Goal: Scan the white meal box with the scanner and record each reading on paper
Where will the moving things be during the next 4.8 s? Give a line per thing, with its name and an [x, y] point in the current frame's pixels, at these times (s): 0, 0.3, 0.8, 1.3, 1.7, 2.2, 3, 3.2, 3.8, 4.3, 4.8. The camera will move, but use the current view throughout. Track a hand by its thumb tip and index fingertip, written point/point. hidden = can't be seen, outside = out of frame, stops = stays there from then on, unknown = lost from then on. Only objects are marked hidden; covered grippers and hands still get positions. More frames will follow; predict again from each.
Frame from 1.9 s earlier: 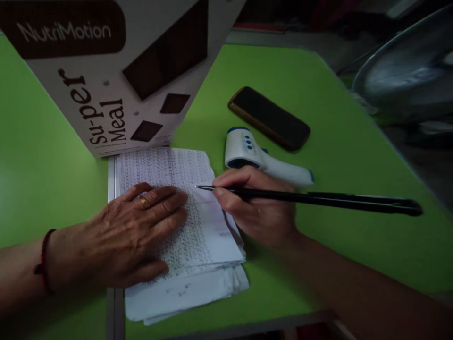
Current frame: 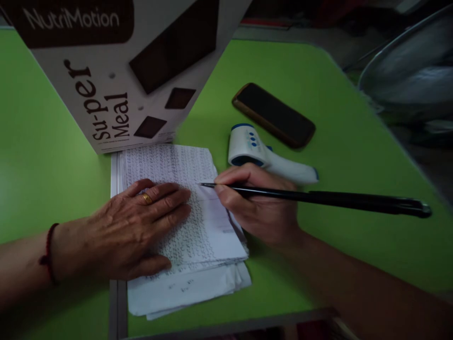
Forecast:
white meal box: [134, 68] [134, 68] [134, 68] [134, 68] [134, 68] [134, 68] [134, 68] [134, 68] [134, 68] [133, 70] [163, 102]
black pen: [316, 197] [318, 199] [319, 198] [326, 193] [322, 193] [324, 193] [318, 193] [335, 193] [274, 250] [187, 237] [180, 238]
right hand: [217, 183]/[219, 192] [218, 182]/[220, 192] [217, 183]/[221, 192] [223, 180]/[226, 190] [222, 181]/[223, 190] [222, 180]/[225, 189] [220, 181]/[223, 190] [226, 179]/[228, 187] [237, 196]/[221, 194] [209, 223]/[199, 227] [196, 225]/[190, 224]

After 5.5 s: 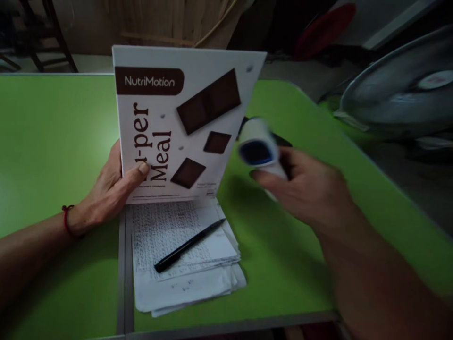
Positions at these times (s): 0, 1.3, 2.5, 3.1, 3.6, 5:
white meal box: [178, 125] [185, 122] [178, 120] [154, 100] stops
black pen: [190, 244] [190, 244] [190, 244] [190, 244] [203, 234] [324, 188]
white and blue handheld scanner: hidden [219, 213] [284, 187] [248, 170] [260, 158] [260, 158]
left hand: [151, 161]/[148, 137] [163, 174]/[153, 138] [153, 164]/[142, 144] [141, 151]/[136, 132] [164, 195]/[175, 163] [179, 256]/[196, 211]

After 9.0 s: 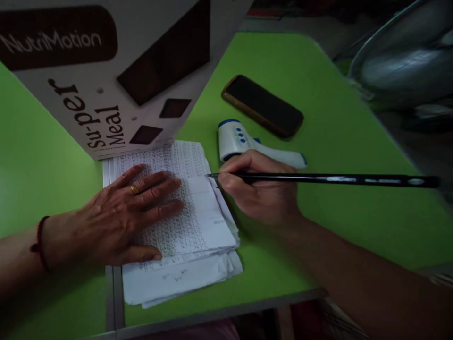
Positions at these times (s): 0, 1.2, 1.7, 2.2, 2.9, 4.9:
white meal box: [127, 81] [127, 81] [127, 81] [125, 78] [167, 108] [163, 111]
black pen: [323, 178] [319, 179] [273, 230] [178, 230] [169, 241] [169, 241]
white and blue handheld scanner: [248, 144] [248, 144] [248, 144] [248, 144] [379, 125] [273, 198]
left hand: [166, 255]/[181, 205] [166, 257]/[180, 205] [168, 247]/[169, 188] [129, 158]/[108, 114] [147, 176]/[128, 144] [147, 188]/[125, 145]
right hand: [222, 174]/[226, 182] [220, 172]/[225, 180] [222, 188]/[211, 188] [207, 206]/[192, 207] [283, 173]/[297, 143] [223, 247]/[234, 230]

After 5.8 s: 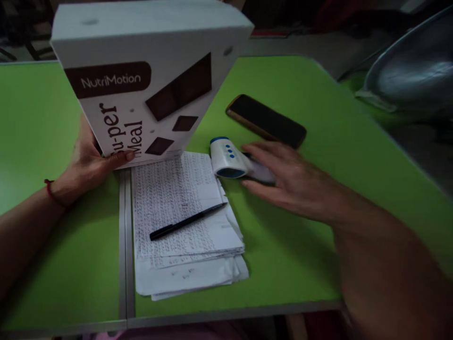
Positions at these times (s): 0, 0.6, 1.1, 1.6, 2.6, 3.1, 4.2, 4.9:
black pen: [188, 220] [221, 178] [314, 187] [310, 191] [311, 188] [313, 187] [321, 182] [317, 181]
white and blue handheld scanner: [237, 162] [245, 151] stops
left hand: [141, 160]/[120, 119] [169, 201]/[188, 181] [186, 248]/[193, 208] [188, 246]/[192, 207] [186, 246]/[193, 207] stops
right hand: [243, 175]/[234, 152] [228, 185]/[227, 186] [222, 180]/[224, 187] [219, 181]/[221, 189] [221, 180]/[223, 187] [222, 181]/[225, 188] [227, 178]/[231, 185] [227, 178]/[230, 186]

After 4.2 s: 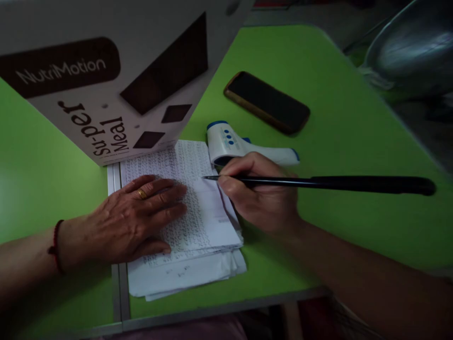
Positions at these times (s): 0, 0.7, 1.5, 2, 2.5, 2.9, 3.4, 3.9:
white meal box: [128, 87] [128, 87] [128, 87] [128, 87] [125, 91] [133, 97] [186, 118] hidden
black pen: [319, 182] [316, 183] [319, 183] [395, 254] [170, 224] stops
white and blue handheld scanner: [239, 147] [239, 147] [239, 147] [239, 147] [239, 147] [227, 154] [246, 156] hidden
left hand: [177, 253]/[184, 209] [177, 253]/[184, 209] [178, 255]/[184, 209] [171, 233]/[173, 188] [128, 146]/[110, 119] [124, 152]/[91, 109] [164, 176]/[133, 125] unknown
right hand: [220, 177]/[224, 185] [220, 176]/[223, 186] [221, 177]/[225, 184] [236, 194]/[229, 190] [196, 220]/[191, 212] [226, 162]/[225, 144] unknown

